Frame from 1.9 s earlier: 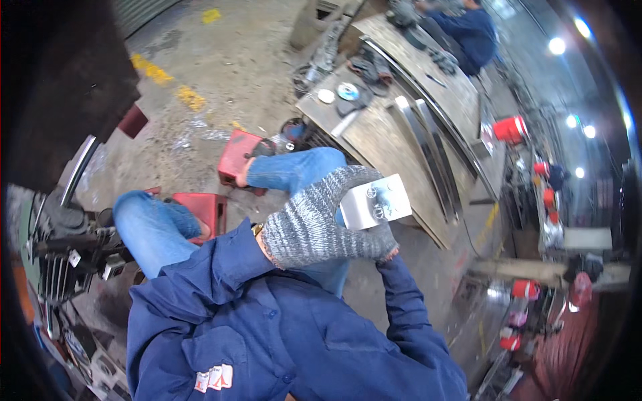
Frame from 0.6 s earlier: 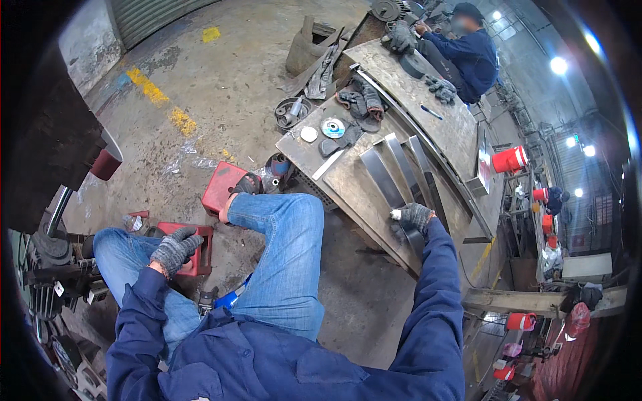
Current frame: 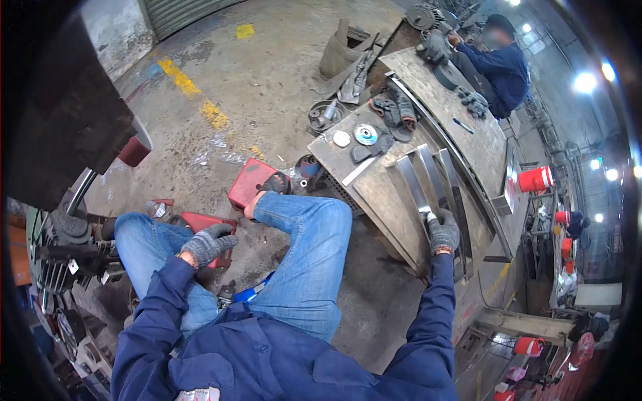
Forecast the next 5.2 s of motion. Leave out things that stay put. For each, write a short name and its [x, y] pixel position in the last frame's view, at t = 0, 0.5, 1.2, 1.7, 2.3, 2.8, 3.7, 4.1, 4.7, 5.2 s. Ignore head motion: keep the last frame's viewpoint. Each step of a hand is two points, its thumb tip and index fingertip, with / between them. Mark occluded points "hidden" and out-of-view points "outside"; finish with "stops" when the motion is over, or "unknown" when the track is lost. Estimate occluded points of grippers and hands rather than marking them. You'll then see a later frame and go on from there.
curved polished steel strip: [424, 209] [429, 222] [429, 222] [429, 222] [429, 222] [429, 222] [429, 222] [429, 222] [431, 231] [421, 241]
white polishing compound puck: [341, 138] [341, 138] [276, 142] [210, 151] [154, 170] [169, 158] [373, 130] [369, 136] stops
left hand: [227, 244]/[231, 235] [246, 268]/[238, 253] [243, 268]/[238, 248] [241, 266]/[236, 254] [263, 256]/[266, 239] [269, 260]/[270, 243] [246, 266]/[241, 247] [237, 266]/[238, 251] [246, 264]/[241, 248] [273, 252]/[274, 226]
right hand: [431, 213]/[438, 209] [336, 142]/[347, 136] [343, 136]/[347, 133] [215, 153]/[206, 157] [148, 172]/[149, 175] [163, 158]/[162, 162] [379, 135]/[373, 131] [395, 181]/[406, 178] [428, 221]/[431, 220] [401, 247]/[414, 238]

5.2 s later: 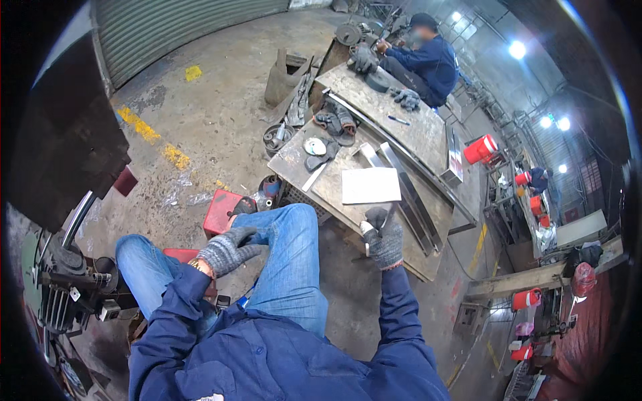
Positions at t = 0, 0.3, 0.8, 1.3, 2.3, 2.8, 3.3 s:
curved polished steel strip: [377, 216] [371, 188] [229, 222] [189, 230] [199, 235] [184, 228] [189, 231]
left hand: [257, 254]/[253, 235] [296, 246]/[287, 186] [223, 227]/[222, 192] [203, 227]/[196, 206] [200, 254]/[208, 229] [188, 228]/[188, 215] [196, 233]/[192, 220]
right hand: [364, 226]/[372, 217] [335, 195]/[340, 179] [228, 231]/[217, 219] [202, 244]/[196, 225] [219, 237]/[201, 241] [192, 255]/[183, 245] [200, 242]/[188, 237]

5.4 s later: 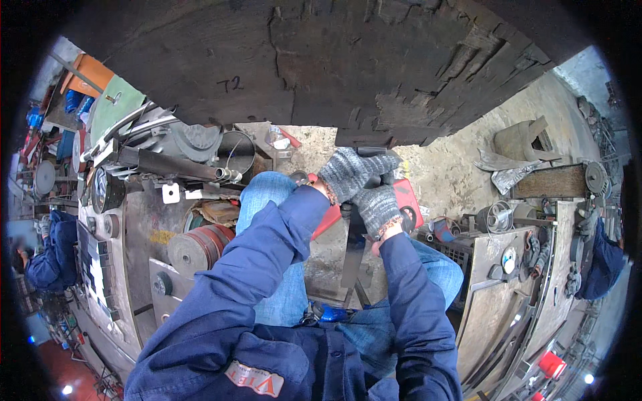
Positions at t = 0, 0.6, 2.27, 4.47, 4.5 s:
curved polished steel strip: [357, 226] [353, 229] [375, 215] [356, 230] [357, 232]
left hand: [384, 172]/[393, 167] [385, 176]/[394, 167] [396, 235]/[400, 218] [386, 165]/[388, 160] [387, 168]/[391, 164]
right hand: [343, 190]/[351, 177] [351, 184]/[354, 172] [351, 223]/[352, 200] [351, 192]/[349, 187] [349, 193]/[347, 190]

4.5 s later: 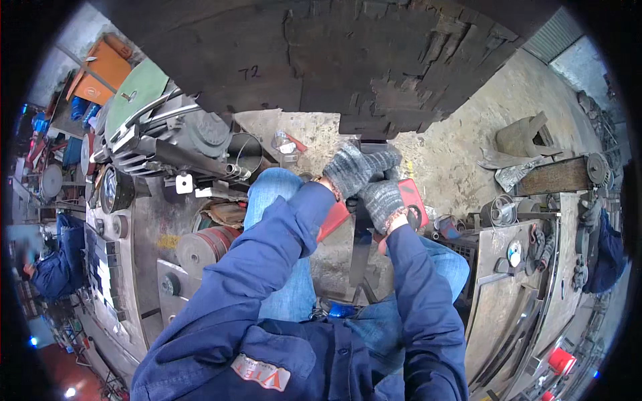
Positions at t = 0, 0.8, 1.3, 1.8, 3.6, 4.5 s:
curved polished steel strip: [363, 227] [359, 226] [361, 223] [386, 219] [400, 284] [407, 273]
left hand: [390, 163]/[393, 158] [380, 172]/[395, 165] [386, 158]/[393, 153] [409, 250]/[411, 233] [373, 167]/[383, 163] [377, 132]/[386, 141]
right hand: [353, 189]/[352, 186] [348, 187]/[349, 176] [359, 193]/[357, 186] [355, 241]/[359, 211] outside outside/[398, 387]

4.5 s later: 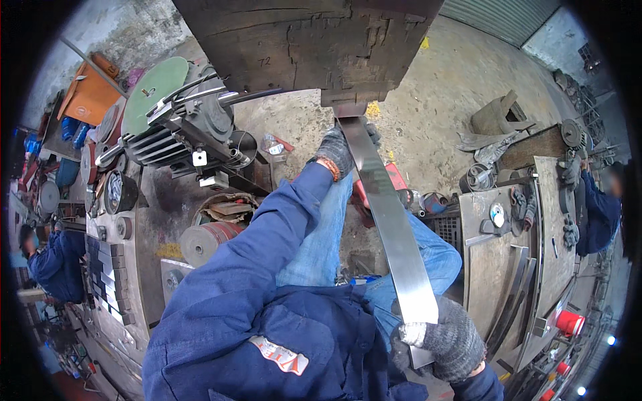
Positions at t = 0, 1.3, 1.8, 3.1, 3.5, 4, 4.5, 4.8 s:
curved polished steel strip: [391, 217] [386, 214] [391, 224] [379, 188] [376, 162] [393, 222] [387, 211] [383, 203]
left hand: [355, 116]/[363, 124] [312, 120]/[356, 117] [310, 111]/[361, 112] [309, 106]/[354, 102] [320, 105]/[363, 104] [319, 111]/[368, 118] [314, 108]/[355, 108] [309, 107]/[353, 105]
right hand: [404, 335]/[402, 318] [399, 319]/[399, 301] [398, 353]/[399, 333] [390, 257]/[387, 252] [388, 240]/[388, 225] [408, 349]/[406, 328] [405, 331]/[401, 315] [396, 305]/[395, 289]

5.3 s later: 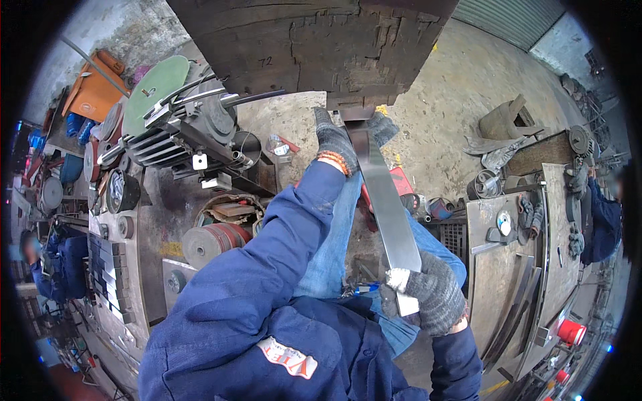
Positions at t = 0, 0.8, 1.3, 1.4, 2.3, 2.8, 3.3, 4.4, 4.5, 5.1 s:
curved polished steel strip: [384, 198] [387, 198] [416, 281] [416, 281] [397, 232] [388, 224] [387, 210] [370, 169] [373, 177] [486, 217]
left hand: [316, 110]/[368, 108] [320, 120]/[366, 115] [369, 167]/[426, 183] [371, 172]/[428, 189] [317, 115]/[368, 115] [314, 111]/[358, 110] [319, 112]/[367, 111] [318, 112]/[361, 109] [320, 116]/[360, 116] [490, 247]/[493, 252]
right hand: [394, 276]/[390, 266] [391, 281]/[393, 264] [405, 381]/[403, 373] [404, 381]/[402, 373] [409, 361]/[407, 340] [401, 350]/[401, 333] [399, 314]/[401, 303] [376, 247]/[378, 229] [386, 258]/[386, 243] [404, 304]/[412, 289]

